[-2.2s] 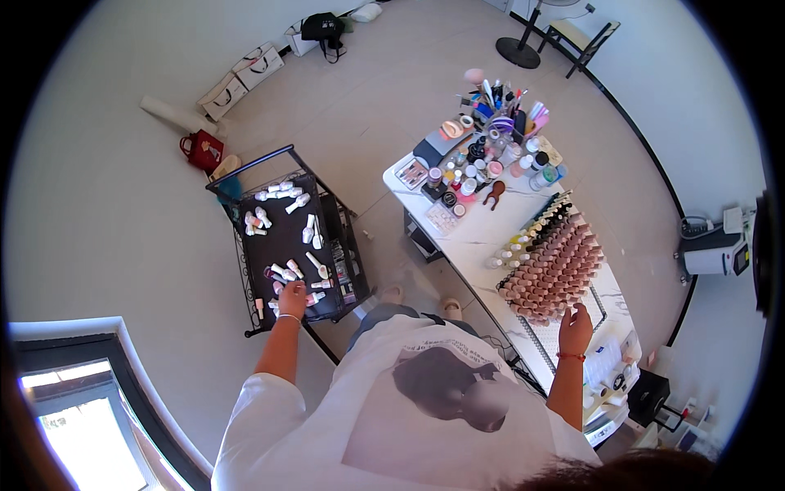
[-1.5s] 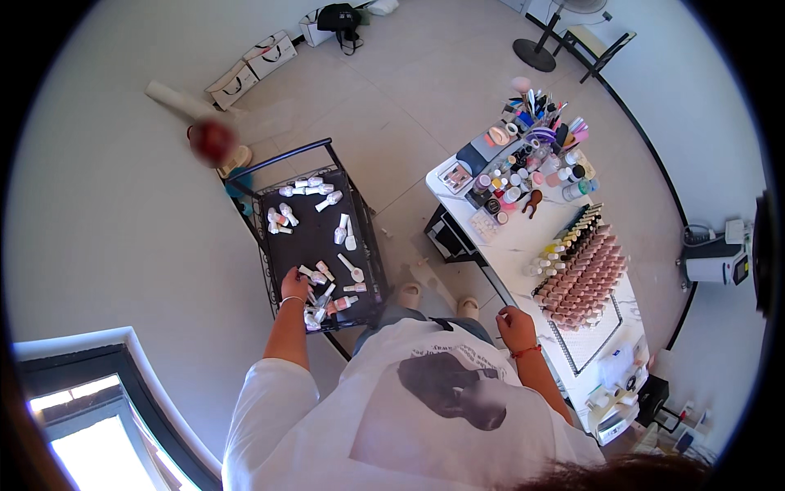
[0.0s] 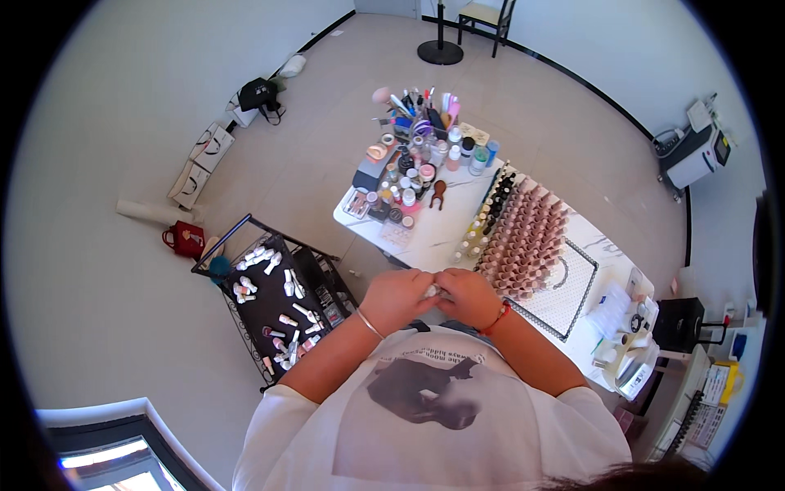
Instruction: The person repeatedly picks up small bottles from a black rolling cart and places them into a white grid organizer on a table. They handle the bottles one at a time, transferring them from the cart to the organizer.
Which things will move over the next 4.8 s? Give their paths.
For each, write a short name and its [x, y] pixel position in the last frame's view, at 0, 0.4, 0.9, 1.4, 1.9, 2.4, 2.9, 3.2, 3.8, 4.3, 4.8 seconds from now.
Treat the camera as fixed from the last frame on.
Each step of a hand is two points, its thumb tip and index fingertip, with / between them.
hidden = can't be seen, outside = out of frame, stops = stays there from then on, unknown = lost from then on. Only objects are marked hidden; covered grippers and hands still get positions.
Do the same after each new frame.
white-capped nail polish bottle: [433, 291] [563, 282] [543, 302] [542, 299] stops
pale nail polish bottle with white cap: [288, 284] [288, 284] [288, 284] [288, 284] [288, 284] [291, 283] [302, 268] [334, 296] [418, 282] [552, 279] [565, 307]
pale nail polish bottle with white cap: [272, 261] [272, 261] [272, 261] [272, 261] [272, 261] [272, 261] [272, 261] [272, 261] [272, 261] [264, 277] [295, 261]
left hand: [436, 300]/[429, 286] [448, 285]/[449, 265] [400, 295]/[398, 283] [345, 315]/[342, 313] [289, 310]/[287, 309] [299, 291]/[290, 290] [314, 286]/[307, 277] [351, 316]/[350, 294] [285, 290]/[283, 276] [264, 280]/[264, 277] [287, 259]/[280, 258]
right hand: [438, 301]/[437, 284] [558, 288]/[563, 280] [544, 308]/[549, 302] [539, 303]/[548, 296] [537, 301]/[548, 287] [472, 333]/[477, 320] [396, 311]/[398, 297] [348, 296]/[349, 283] [437, 281]/[440, 277] [565, 281]/[566, 283] [571, 305]/[577, 300]

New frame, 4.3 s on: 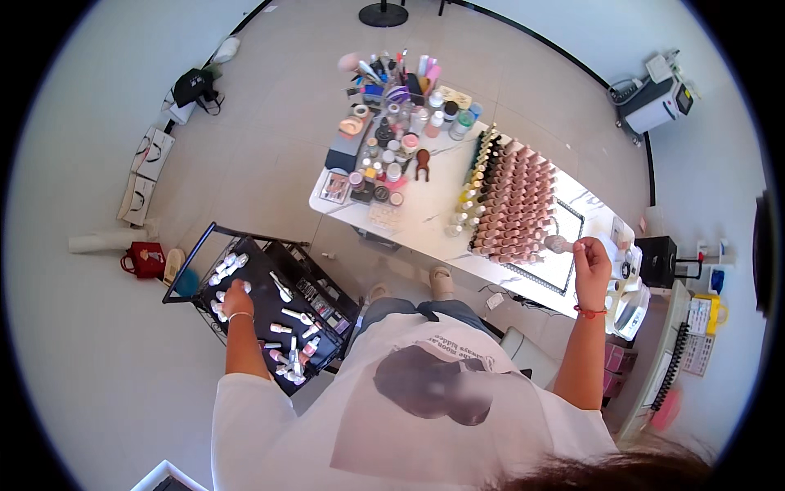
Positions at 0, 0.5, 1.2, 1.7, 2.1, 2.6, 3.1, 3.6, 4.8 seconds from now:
pale nail polish bottle with white cap: [562, 244] [565, 264] [557, 179] [553, 175] [560, 176] [560, 176] [560, 176] [560, 176] hidden
pale nail polish bottle with white cap: [244, 287] [285, 269] [442, 265] [454, 269] [531, 252] [564, 219] [566, 191] [554, 185] hidden
left hand: [243, 289]/[242, 285] [271, 267]/[263, 267] [421, 268]/[409, 262] [431, 276]/[419, 268] [504, 264]/[504, 244] [505, 270]/[507, 239] [426, 283]/[422, 265] [411, 298]/[404, 284] [299, 359]/[297, 359]
right hand: [575, 245]/[575, 246] [570, 262]/[574, 256] [563, 181]/[563, 173] [559, 177]/[560, 165] [533, 251]/[528, 231] [558, 227]/[559, 214] [568, 192]/[571, 186] [555, 190]/[558, 182] [537, 184]/[538, 175]

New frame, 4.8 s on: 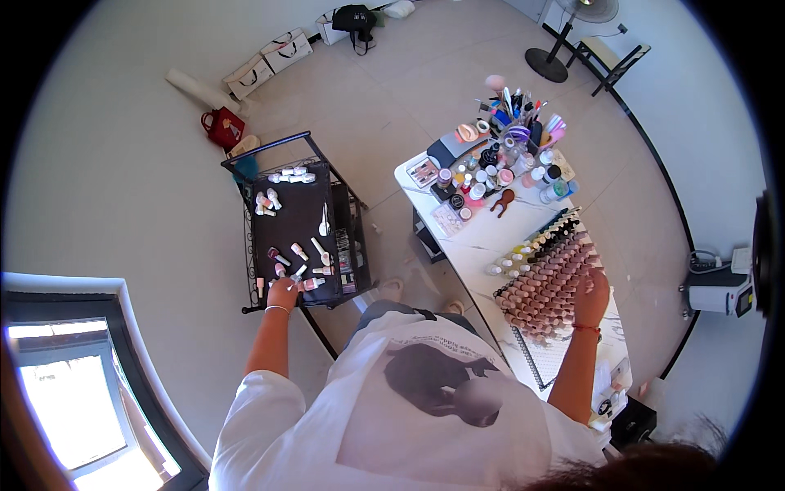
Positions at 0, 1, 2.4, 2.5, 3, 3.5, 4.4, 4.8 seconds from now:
pale nail polish bottle with white cap: [273, 198] [273, 198] [432, 262] [442, 267] [487, 287] [591, 325] [589, 302] [589, 297]
pale nail polish bottle with white cap: [263, 203] [263, 203] [264, 210] [264, 211] [273, 192] [351, 234] [431, 282] [436, 289]
left hand: [295, 286]/[294, 286] [290, 220]/[287, 207] [277, 228]/[274, 212] [277, 228]/[274, 213] [272, 198]/[268, 195] [349, 233]/[342, 228] [424, 281]/[415, 272] [428, 288]/[420, 280]
right hand: [583, 278]/[588, 272] [455, 309]/[457, 303] [405, 258]/[418, 250] [420, 263]/[432, 256] [493, 289]/[496, 285] [593, 325]/[600, 330] [588, 306]/[596, 302] [585, 303]/[593, 303]

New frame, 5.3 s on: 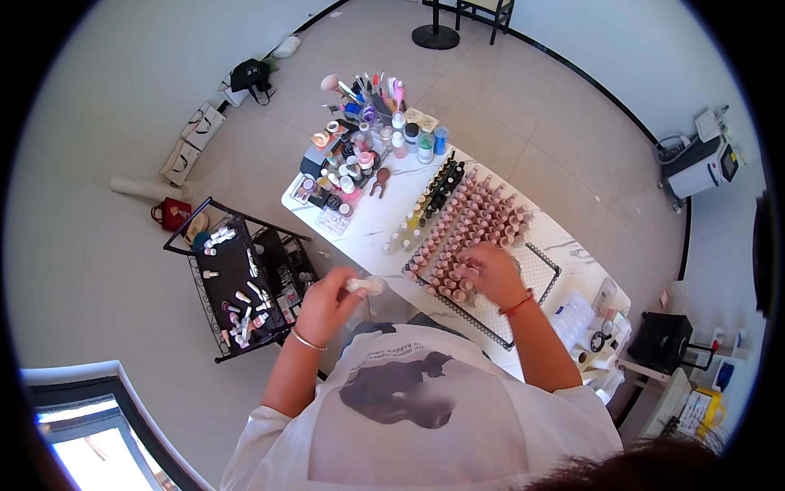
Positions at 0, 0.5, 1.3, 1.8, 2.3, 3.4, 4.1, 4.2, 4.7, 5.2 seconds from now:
pale nail polish bottle with white cap: [365, 286] [465, 269] [524, 247] [524, 249] hidden hidden hidden hidden hidden hidden
pale nail polish bottle with white cap: hidden hidden [209, 243] [209, 243] [209, 243] [215, 245] [213, 244] [216, 243] [286, 240] [311, 245]
left hand: [363, 293]/[354, 280] [400, 307]/[402, 273] [317, 308]/[314, 288] [298, 303]/[296, 285] [242, 285]/[243, 280] [235, 241]/[234, 243] [261, 263]/[256, 242] [261, 264]/[258, 244] [226, 261]/[222, 252] [226, 265]/[226, 258]
right hand: [462, 272]/[465, 257] [456, 278]/[461, 266] [515, 250]/[529, 245] [517, 255]/[532, 245] [511, 249]/[528, 230] [396, 295]/[399, 289] [264, 265]/[260, 249] [267, 267]/[265, 251] [328, 256]/[336, 250] [356, 259]/[363, 253]

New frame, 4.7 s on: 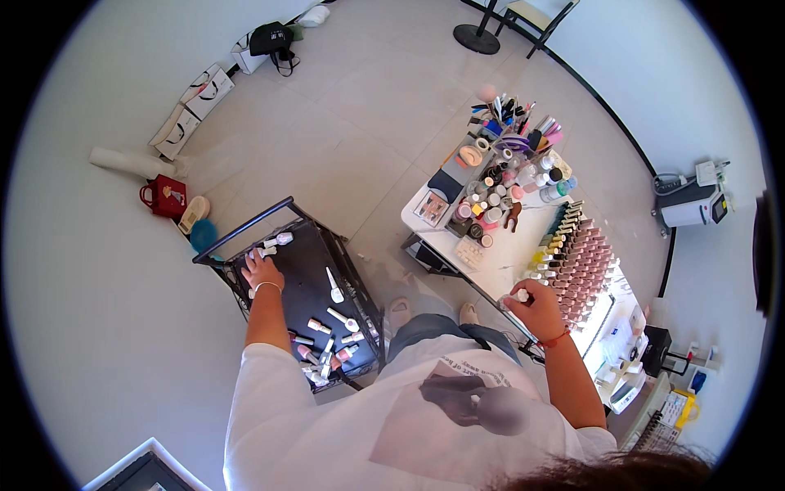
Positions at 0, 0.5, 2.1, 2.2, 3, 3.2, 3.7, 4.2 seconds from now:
pale nail polish bottle with white cap: [515, 298] [534, 303] [616, 307] [613, 306] [603, 299] [606, 301] hidden hidden
pale nail polish bottle with white cap: [265, 250] [267, 260] [464, 284] [479, 288] [551, 318] [564, 321] [634, 345] [635, 341]
left hand: [277, 274]/[269, 262] [274, 278]/[270, 268] [422, 281]/[398, 265] [440, 283]/[416, 262] [513, 313]/[508, 302] [525, 317]/[522, 299] [590, 344]/[608, 330] [602, 350]/[615, 325]
right hand: [507, 302]/[514, 295] [530, 304]/[537, 299] [603, 301]/[607, 298] [599, 301]/[603, 298] [585, 296]/[591, 294] [585, 300]/[594, 300] [603, 346]/[609, 330] [606, 342]/[612, 331]

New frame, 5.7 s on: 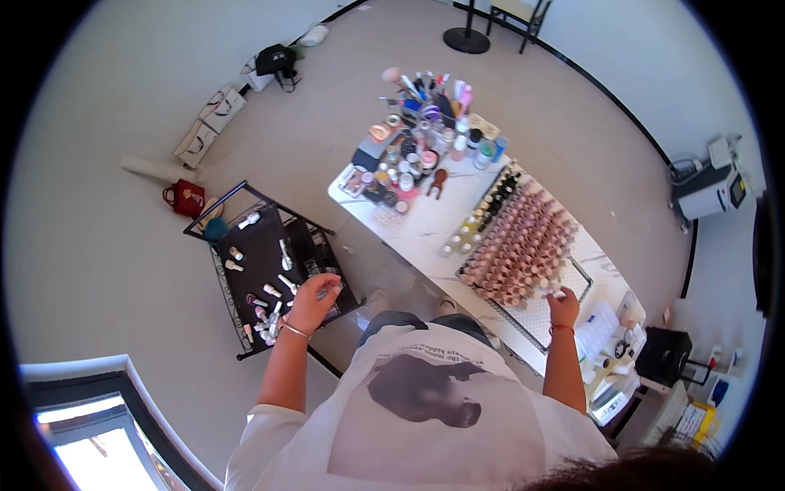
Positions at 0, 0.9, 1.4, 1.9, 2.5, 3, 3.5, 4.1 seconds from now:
pale nail polish bottle with white cap: [250, 220] [250, 220] [255, 218] [254, 217] [472, 288] [557, 307] [546, 300] [563, 292]
left hand: [337, 291]/[337, 280] [249, 237]/[246, 235] [253, 225]/[254, 227] [269, 233]/[263, 217] [429, 293]/[428, 252] [364, 231]/[366, 220] [324, 236]/[322, 217] [240, 268]/[236, 260]
right hand: [549, 296]/[560, 290] [498, 359]/[505, 360] [486, 349]/[491, 350] [415, 300]/[417, 289] [459, 292]/[468, 282] [555, 307]/[561, 306] [541, 302]/[549, 298] [560, 302]/[578, 287]

